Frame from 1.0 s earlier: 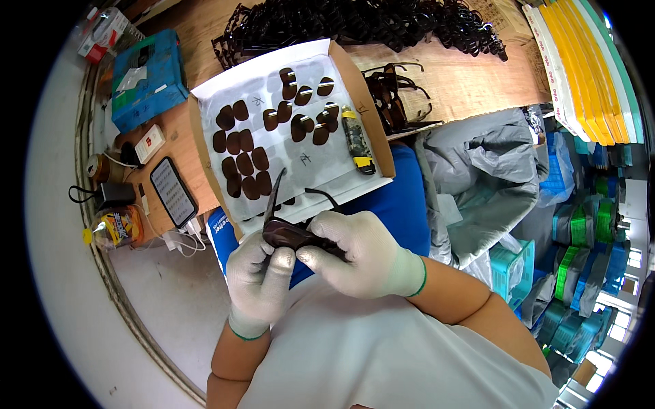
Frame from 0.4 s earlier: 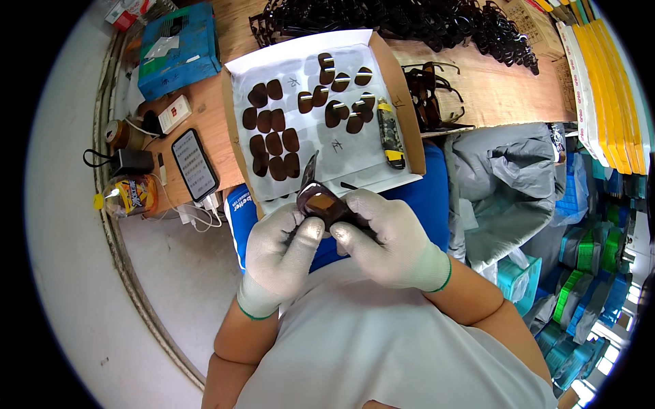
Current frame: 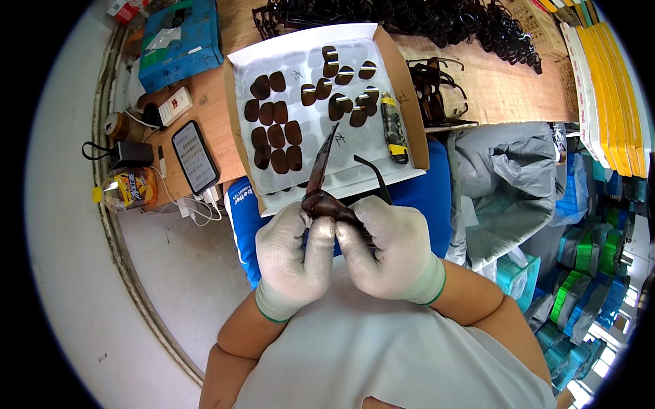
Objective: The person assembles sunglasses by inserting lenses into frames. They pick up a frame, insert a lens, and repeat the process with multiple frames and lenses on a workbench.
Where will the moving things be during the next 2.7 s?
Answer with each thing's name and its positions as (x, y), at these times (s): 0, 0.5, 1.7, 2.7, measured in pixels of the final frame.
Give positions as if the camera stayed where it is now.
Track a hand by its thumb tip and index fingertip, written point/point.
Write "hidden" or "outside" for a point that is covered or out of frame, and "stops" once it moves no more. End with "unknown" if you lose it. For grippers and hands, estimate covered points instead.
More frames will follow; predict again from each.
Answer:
dark brown sunglasses frame: (338, 212) (330, 217) (333, 228) (336, 220)
brown tinted lens: (321, 207) (300, 207) (308, 218) (315, 210)
left hand: (329, 219)/(333, 216) (298, 217)/(313, 225) (293, 213)/(316, 222) (308, 223)/(322, 216)
right hand: (342, 228)/(358, 229) (344, 231)/(329, 227) (352, 252)/(325, 235) (345, 232)/(338, 239)

